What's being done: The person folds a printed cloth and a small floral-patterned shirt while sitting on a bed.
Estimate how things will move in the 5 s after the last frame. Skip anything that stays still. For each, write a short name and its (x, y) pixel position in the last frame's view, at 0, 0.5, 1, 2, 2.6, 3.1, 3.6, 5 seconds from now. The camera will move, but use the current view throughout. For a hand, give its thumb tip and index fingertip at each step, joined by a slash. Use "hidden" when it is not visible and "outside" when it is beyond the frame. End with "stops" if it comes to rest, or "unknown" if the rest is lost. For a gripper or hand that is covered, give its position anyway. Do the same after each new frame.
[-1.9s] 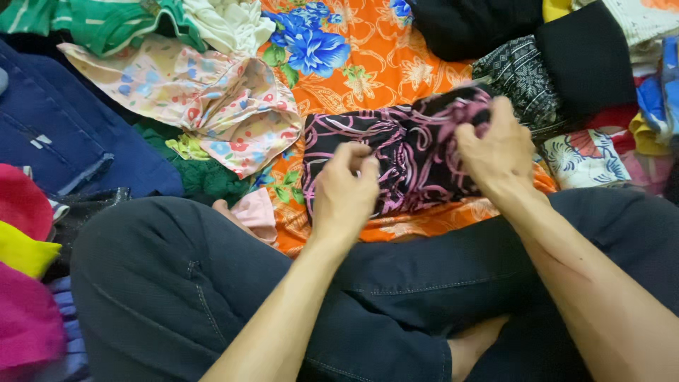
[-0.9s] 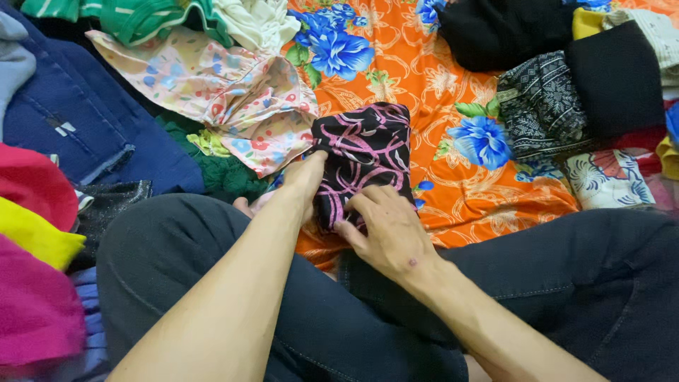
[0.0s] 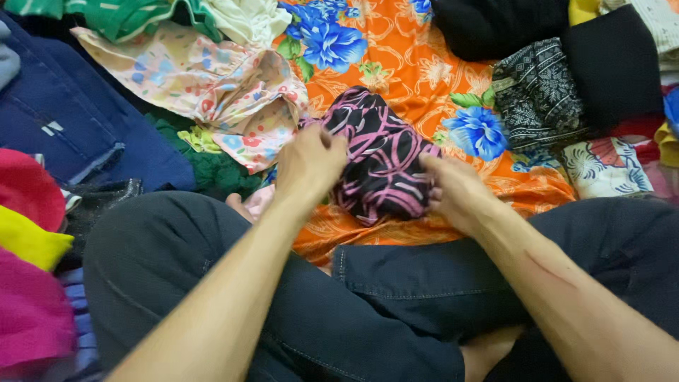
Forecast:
black cloth with pink swirls: (377, 159) (361, 161) (368, 184) (368, 186) (367, 188) (361, 190) (368, 192) (351, 192)
left hand: (347, 148)/(340, 157) (350, 154)/(324, 139) (338, 179)/(307, 177) (304, 140)/(300, 149) (302, 170)/(295, 181) (304, 167)/(289, 180) (320, 132)/(300, 155) (297, 202)/(282, 193)
right hand: (407, 157)/(417, 162) (364, 177)/(368, 195) (410, 163)/(418, 172) (424, 152)/(425, 160) (424, 177)/(423, 184) (415, 183)/(413, 191) (412, 138)/(417, 157) (407, 204)/(421, 209)

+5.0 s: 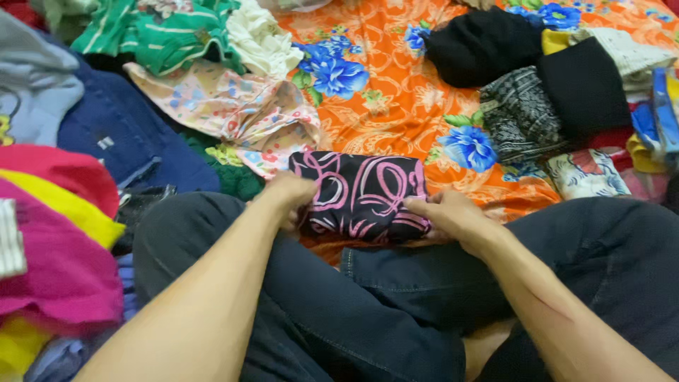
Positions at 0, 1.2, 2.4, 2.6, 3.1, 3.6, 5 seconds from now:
black cloth with pink swirls: (361, 196) (359, 190) (395, 169) (417, 163) (632, 30) (619, 56) (606, 70)
small pink floral shirt: (233, 111) (233, 111) (233, 111) (233, 111) (233, 111) (233, 111) (308, 147)
left hand: (313, 203)/(298, 198) (364, 219)/(352, 182) (358, 147)/(394, 182) (403, 142)/(389, 164) (616, 21)/(548, 18) (596, 154)/(564, 154) (393, 231)/(396, 231)
right hand: (411, 207)/(424, 214) (361, 235)/(368, 200) (400, 142)/(390, 156) (432, 135)/(417, 154) (650, 14)/(637, 33) (599, 109)/(636, 93) (394, 165)/(391, 186)

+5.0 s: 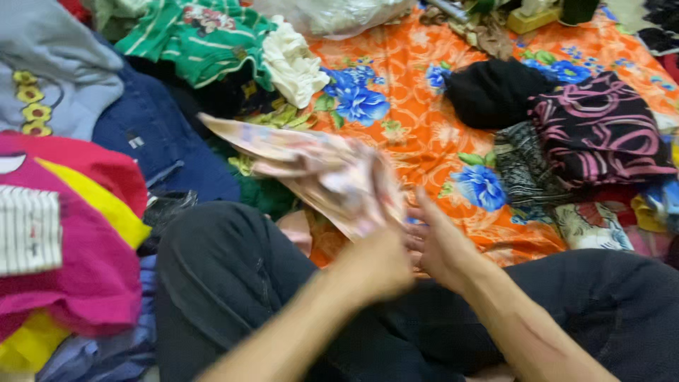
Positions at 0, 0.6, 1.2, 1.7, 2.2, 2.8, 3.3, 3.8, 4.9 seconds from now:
small pink floral shirt: (324, 175) (399, 227) (418, 217) (403, 222) (399, 227) (403, 225) (423, 228) (415, 177) (418, 190)
left hand: (400, 264)/(401, 264) (365, 219)/(361, 218) (312, 171)/(310, 183) (327, 211)/(337, 194) (354, 255)/(343, 225) (340, 185)/(335, 185) (364, 182)/(359, 197) (347, 157)/(339, 166) (372, 213)/(369, 181)
right hand: (405, 199)/(398, 218) (434, 206)/(433, 209) (528, 198)/(512, 182) (440, 239)/(443, 220) (444, 249)/(443, 242) (489, 221)/(485, 222) (521, 184)/(508, 202) (484, 151)/(512, 140) (484, 217)/(488, 228)

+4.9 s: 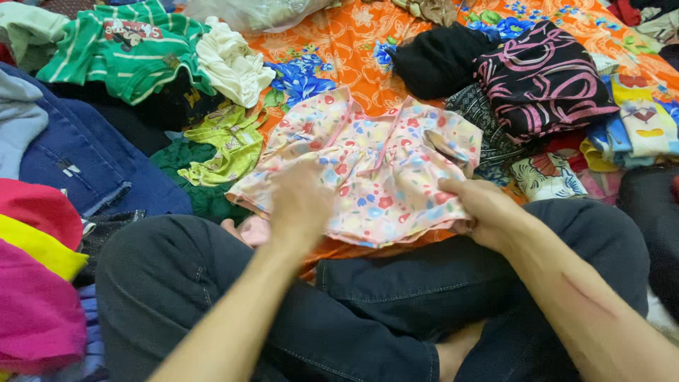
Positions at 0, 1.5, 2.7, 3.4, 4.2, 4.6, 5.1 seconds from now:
small pink floral shirt: (371, 170) (348, 172) (342, 176) (369, 179) (372, 176) (342, 176) (337, 166)
left hand: (324, 201)/(317, 169) (403, 241)/(410, 232) (429, 246)/(419, 245) (437, 242)/(424, 246) (290, 150)/(281, 157) (274, 97)/(273, 99) (341, 116)/(342, 103)
right hand: (441, 187)/(448, 196) (511, 156)/(492, 164) (427, 178)/(432, 183) (473, 155)/(476, 161) (338, 148)/(342, 139) (312, 132)/(317, 143) (348, 66)/(325, 89)

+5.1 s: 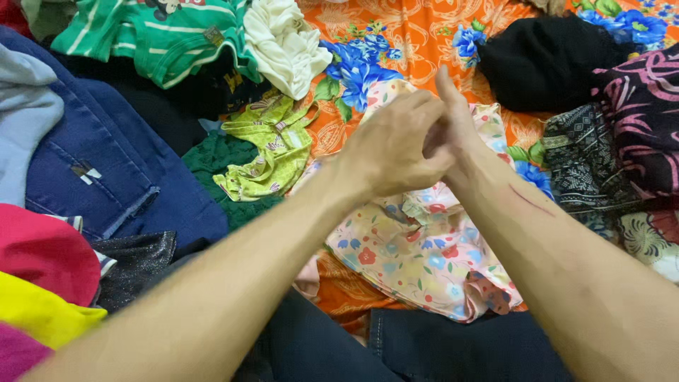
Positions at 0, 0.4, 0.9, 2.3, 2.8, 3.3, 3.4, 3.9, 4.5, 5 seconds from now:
small pink floral shirt: (414, 207) (419, 214) (410, 212) (418, 219) (405, 217) (387, 207) (382, 203) (361, 204) stops
left hand: (439, 150)/(440, 131) (400, 155)/(377, 146) (326, 199)/(306, 189) (448, 280)/(421, 232) (495, 295)/(485, 277) (448, 260)/(433, 268) (430, 248)/(398, 257) (280, 222)/(283, 211) (304, 207)/(281, 195) (314, 231)/(295, 211)
right hand: (445, 70)/(407, 97) (413, 127)/(402, 126) (423, 141)/(428, 135) (498, 278)/(496, 278) (519, 208)/(509, 240) (488, 151)/(492, 148) (481, 141)/(495, 136) (406, 81)/(409, 85) (379, 242)/(395, 247) (382, 262)/(393, 259)

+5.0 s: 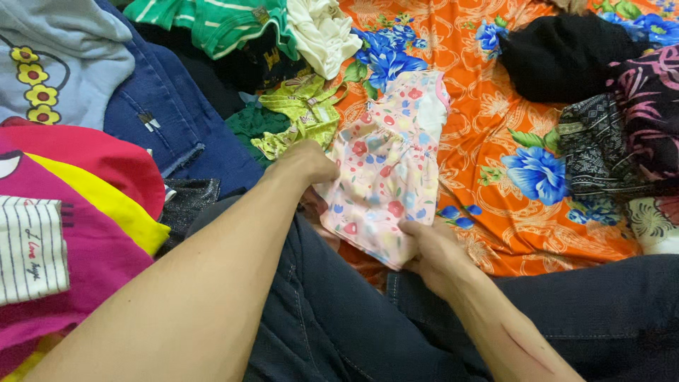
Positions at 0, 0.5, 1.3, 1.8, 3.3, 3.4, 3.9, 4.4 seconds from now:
small pink floral shirt: (387, 170) (414, 180) (407, 195) (407, 188) (403, 213) (406, 213) (396, 216) (400, 217)
left hand: (340, 189)/(322, 175) (365, 208)/(354, 201) (402, 200)/(400, 184) (425, 206)/(423, 189) (381, 189)/(363, 183) (387, 201)/(372, 192) (372, 220)/(358, 196) (386, 192)/(353, 162)
right hand: (399, 223)/(408, 226) (456, 234)/(462, 234) (433, 158)/(445, 172) (432, 130)/(429, 126) (418, 199)/(430, 215) (417, 201)/(425, 207) (427, 237)/(435, 243) (448, 204)/(465, 207)

